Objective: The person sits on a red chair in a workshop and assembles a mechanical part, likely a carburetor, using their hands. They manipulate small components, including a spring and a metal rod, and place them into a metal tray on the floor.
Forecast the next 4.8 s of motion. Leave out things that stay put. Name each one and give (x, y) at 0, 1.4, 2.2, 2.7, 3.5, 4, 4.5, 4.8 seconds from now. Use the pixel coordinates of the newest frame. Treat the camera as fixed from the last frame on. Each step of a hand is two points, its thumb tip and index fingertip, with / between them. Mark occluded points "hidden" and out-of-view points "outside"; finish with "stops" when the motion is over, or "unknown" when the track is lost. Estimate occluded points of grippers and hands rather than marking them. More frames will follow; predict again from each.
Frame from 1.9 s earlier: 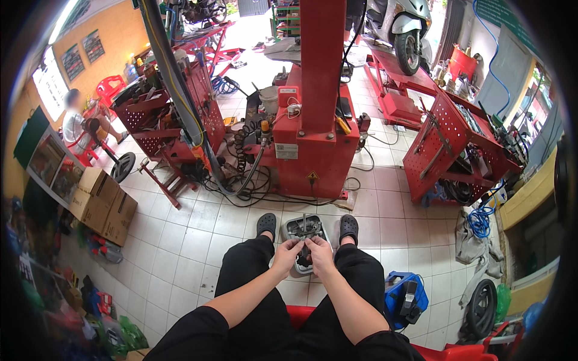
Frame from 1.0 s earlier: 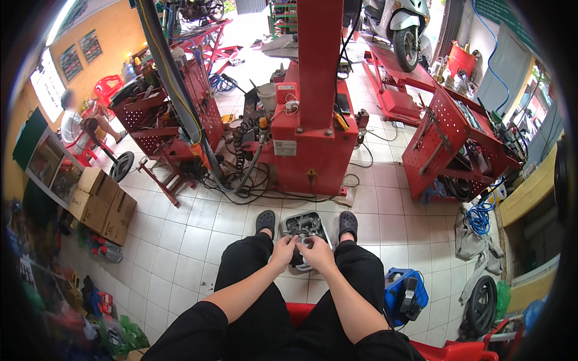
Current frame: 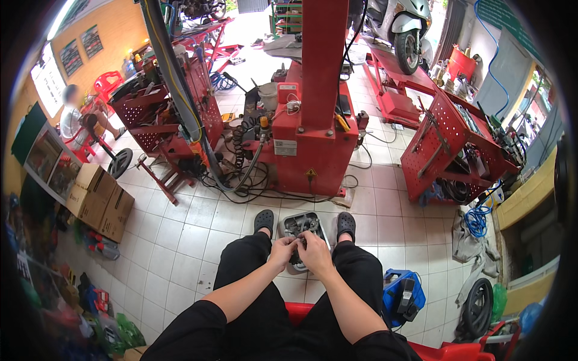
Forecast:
right hand: (300, 240)/(302, 237) (304, 242)/(313, 240) (297, 239)/(307, 238) (307, 244)/(315, 240) stops

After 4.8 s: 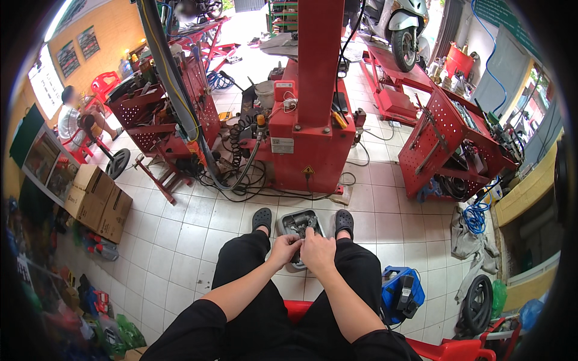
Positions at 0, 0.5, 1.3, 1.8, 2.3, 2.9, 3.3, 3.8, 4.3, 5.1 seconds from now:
cylindrical metal assembly with bolts and threaded rod: (298, 245) (298, 246) (298, 246) (298, 246) (299, 247) (298, 246) (298, 246) (297, 242) (296, 222) (299, 222)
left hand: (302, 240)/(303, 242) (302, 240)/(302, 242) (302, 240)/(302, 242) (302, 240)/(302, 242) (302, 241)/(303, 241) (303, 241)/(303, 242) (302, 240)/(302, 242) (298, 237)/(297, 236) (289, 232)/(291, 228) (294, 232)/(292, 228)
right hand: (302, 238)/(310, 238) (307, 242)/(313, 240) (302, 240)/(311, 238) (306, 239)/(314, 238) (306, 242)/(311, 238) (306, 242)/(309, 239) (306, 241)/(309, 238) (301, 235)/(310, 233) (300, 232)/(298, 237) (301, 233)/(303, 240)

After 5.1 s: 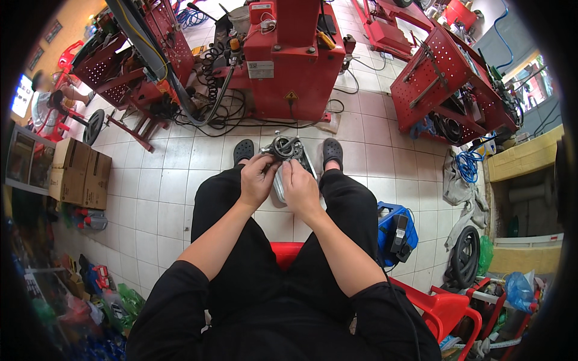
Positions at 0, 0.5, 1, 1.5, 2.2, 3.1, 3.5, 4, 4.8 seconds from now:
cylindrical metal assembly with bolts and threaded rod: (282, 152) (282, 150) (283, 157) (284, 155) (285, 155) (271, 155) (272, 154) (275, 157) (281, 162)
right hand: (285, 164)/(288, 173) (289, 164)/(282, 174) (287, 167)/(294, 173) (286, 165)/(293, 172) (291, 160)/(289, 172) (278, 171)/(283, 162) (280, 168)/(286, 159) (279, 168)/(287, 159) (289, 164)/(296, 166)

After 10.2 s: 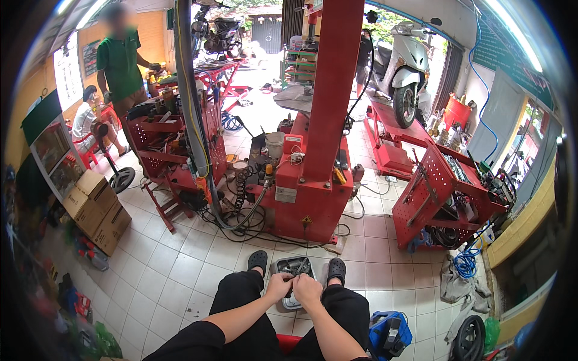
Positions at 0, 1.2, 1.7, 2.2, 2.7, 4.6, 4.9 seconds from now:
cylindrical metal assembly with bolts and threaded rod: (293, 282) (289, 275) (296, 271) (307, 267) (322, 269) (299, 268) (298, 263)
left hand: (296, 278)/(294, 277) (287, 267)/(287, 268) (283, 262)/(286, 263) (292, 266)/(293, 266) (289, 263)/(294, 267) (305, 261)/(308, 268) (297, 254)/(307, 262)
right hand: (296, 277)/(301, 282) (309, 262)/(308, 268) (291, 275)/(291, 275) (299, 272)/(305, 270) (316, 268)/(315, 272) (293, 305)/(296, 305) (296, 282)/(298, 280)

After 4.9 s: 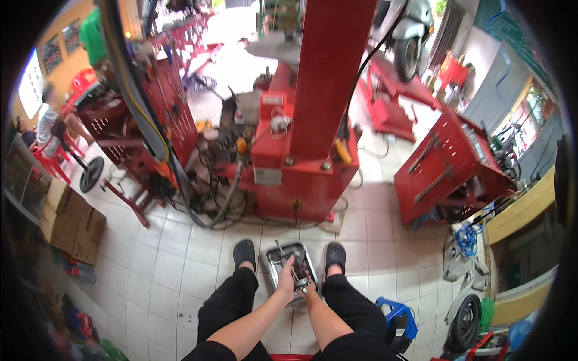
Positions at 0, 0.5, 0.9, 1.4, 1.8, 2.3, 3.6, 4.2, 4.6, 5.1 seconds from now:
cylindrical metal assembly with bolts and threaded rod: (294, 269) outside hidden outside outside outside outside outside outside outside
left hand: (293, 257)/(306, 266) outside unknown
right hand: (293, 274)/(295, 270) outside unknown

